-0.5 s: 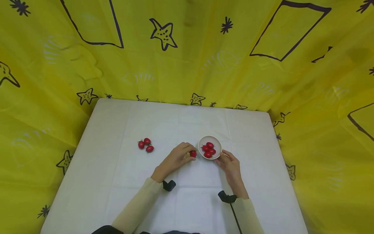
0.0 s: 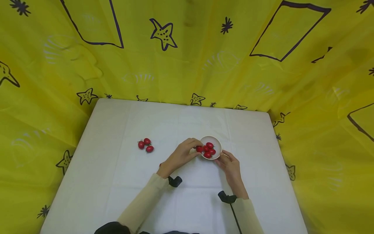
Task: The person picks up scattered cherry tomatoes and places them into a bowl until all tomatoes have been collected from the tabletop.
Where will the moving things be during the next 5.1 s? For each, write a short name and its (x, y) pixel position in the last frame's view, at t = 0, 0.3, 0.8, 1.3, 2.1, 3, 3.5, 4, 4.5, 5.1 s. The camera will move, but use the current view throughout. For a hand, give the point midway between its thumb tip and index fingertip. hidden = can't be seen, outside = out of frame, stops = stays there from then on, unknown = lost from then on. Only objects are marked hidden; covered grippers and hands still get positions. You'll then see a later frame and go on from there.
red cherry tomato: (199, 149) (204, 147) (208, 148) (210, 149) stops
left hand: (205, 151) (208, 149) (212, 150) (214, 150) (213, 149) (206, 155) (194, 157) (181, 162) (173, 166) (167, 169)

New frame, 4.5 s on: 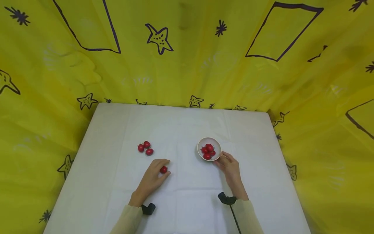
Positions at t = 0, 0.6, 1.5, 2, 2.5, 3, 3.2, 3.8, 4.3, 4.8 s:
red cherry tomato: (164, 170) (164, 169) (172, 166) (183, 161) (196, 155) (203, 149) (205, 148) (207, 150) (211, 154) (211, 153)
left hand: (172, 168) (167, 171) (176, 168) (187, 163) (199, 157) (207, 151) (209, 150) (212, 152) (215, 154) (215, 154)

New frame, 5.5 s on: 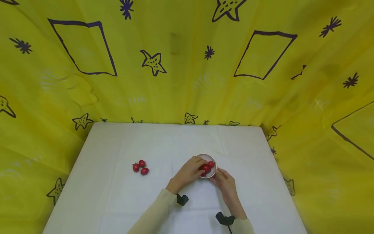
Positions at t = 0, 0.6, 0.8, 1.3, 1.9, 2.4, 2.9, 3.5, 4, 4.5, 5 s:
left hand: (209, 168) (204, 168) (199, 168) (183, 169) (171, 171) (163, 172) (154, 170) (148, 173) (147, 175) (151, 174) (156, 169)

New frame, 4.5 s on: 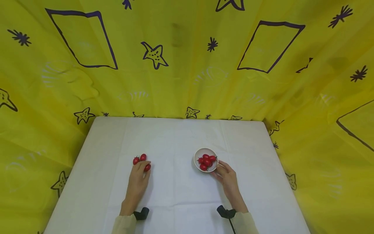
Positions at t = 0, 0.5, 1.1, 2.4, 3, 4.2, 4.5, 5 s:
red cherry tomato: (147, 167) (152, 163) (168, 158) (199, 157) (203, 158) (201, 156) stops
left hand: (152, 168) (158, 163) (173, 159) (206, 158) (208, 158) (204, 155) (199, 155) (180, 152)

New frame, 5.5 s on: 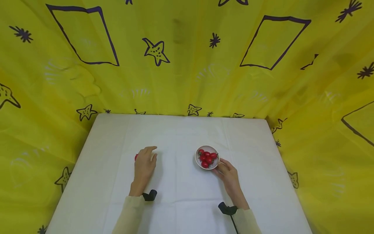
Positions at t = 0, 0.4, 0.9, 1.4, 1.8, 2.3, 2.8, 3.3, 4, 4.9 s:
red cherry tomato: (136, 157) (137, 158) (138, 158) (138, 159) (139, 157) (150, 153) (165, 151) (179, 148) (196, 153) (201, 159)
red cherry tomato: (145, 155) (145, 155) (145, 155) (145, 155) (145, 155) (155, 159) stops
left hand: (158, 152) (147, 154) (142, 157) (142, 158) (143, 156) (156, 153) (170, 151) (183, 149) (200, 154) (206, 160)

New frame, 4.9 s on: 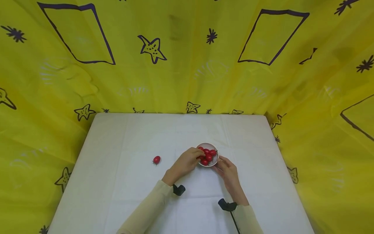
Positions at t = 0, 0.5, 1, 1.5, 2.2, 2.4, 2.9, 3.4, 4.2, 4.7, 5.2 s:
red cherry tomato: (157, 160) (157, 160) (157, 160) (157, 160) (157, 160) (157, 158) (156, 159) (160, 155) (178, 152) (192, 149) (204, 150)
left hand: (205, 158) (201, 156) (191, 156) (175, 156) (162, 157) (161, 158) (160, 158) (165, 155) (183, 152) (197, 150) (209, 149)

